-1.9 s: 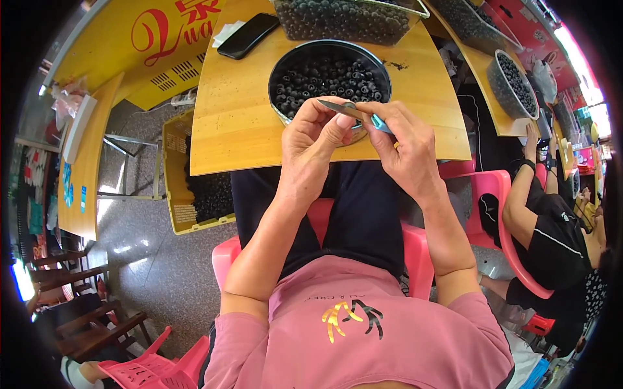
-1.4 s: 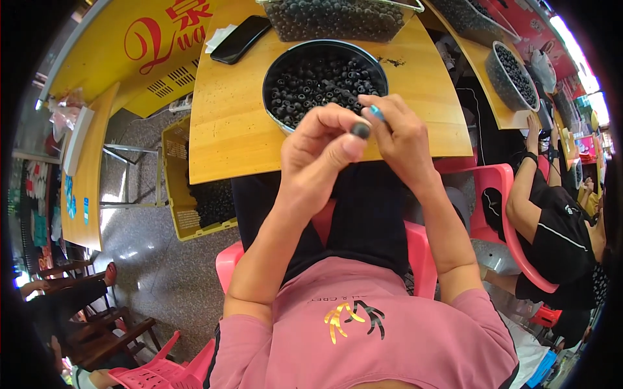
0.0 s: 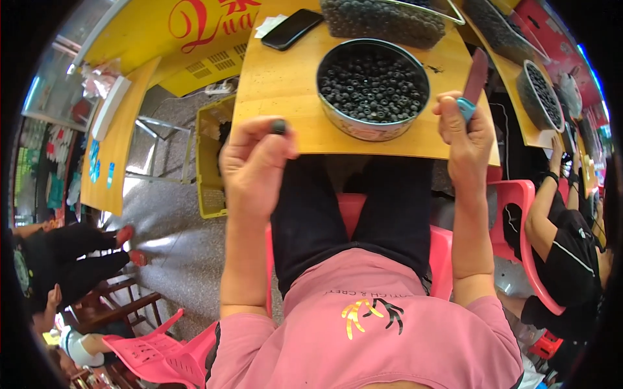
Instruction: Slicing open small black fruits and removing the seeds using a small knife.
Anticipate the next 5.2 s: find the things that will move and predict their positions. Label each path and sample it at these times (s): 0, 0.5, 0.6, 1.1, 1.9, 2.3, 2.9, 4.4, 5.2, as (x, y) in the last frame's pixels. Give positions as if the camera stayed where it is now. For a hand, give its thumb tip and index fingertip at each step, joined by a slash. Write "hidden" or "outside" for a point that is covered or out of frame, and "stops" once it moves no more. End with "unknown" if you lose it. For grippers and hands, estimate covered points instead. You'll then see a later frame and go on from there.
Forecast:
small knife with blue handle: (471, 93) (470, 85) (460, 91) (442, 109) (441, 110) (444, 107) (434, 106) (408, 103) (412, 104)
left hand: (272, 139)/(272, 120) (231, 134)/(232, 138) (274, 126)/(277, 130) (382, 127)/(399, 119) (387, 149)/(407, 117) (374, 141)/(402, 114) (367, 136)/(399, 114) (374, 156)/(401, 127) (376, 156)/(398, 127)
right hand: (447, 101)/(439, 97) (451, 91)/(444, 86) (442, 98)/(434, 92) (418, 125)/(410, 119) (418, 125)/(414, 115) (418, 123)/(410, 114) (416, 117)/(406, 116) (401, 122)/(399, 129) (404, 123)/(400, 126)

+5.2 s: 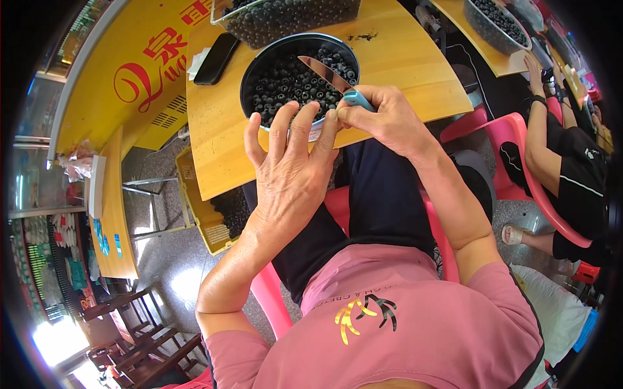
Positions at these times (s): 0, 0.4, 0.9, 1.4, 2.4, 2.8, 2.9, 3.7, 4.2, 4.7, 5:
small knife with blue handle: (344, 88) (342, 85) (343, 83) (377, 62) (370, 69) (361, 75) (361, 77) (336, 118) (336, 116) (376, 76) (391, 65)
small black fruit: hidden hidden hidden hidden (337, 90) (332, 105) (331, 107) (314, 111) (317, 112) (211, 141) hidden
left hand: (326, 155)/(334, 119) (324, 152)/(332, 115) (327, 152)/(334, 113) (289, 124)/(277, 130) (342, 99)/(336, 85) (336, 114)/(329, 95) (333, 118)/(329, 102) (315, 122)/(315, 109) (320, 124)/(319, 109) (214, 148)/(210, 137) (177, 186)/(171, 181)
right hand: (342, 111)/(341, 115) (340, 108)/(338, 114) (340, 108)/(339, 112) (362, 77)/(367, 97) (353, 82)/(348, 81) (345, 98)/(340, 102) (344, 101)/(340, 107) (349, 122)/(346, 107) (354, 119)/(344, 101) (373, 83)/(371, 74) (386, 79)/(384, 73)

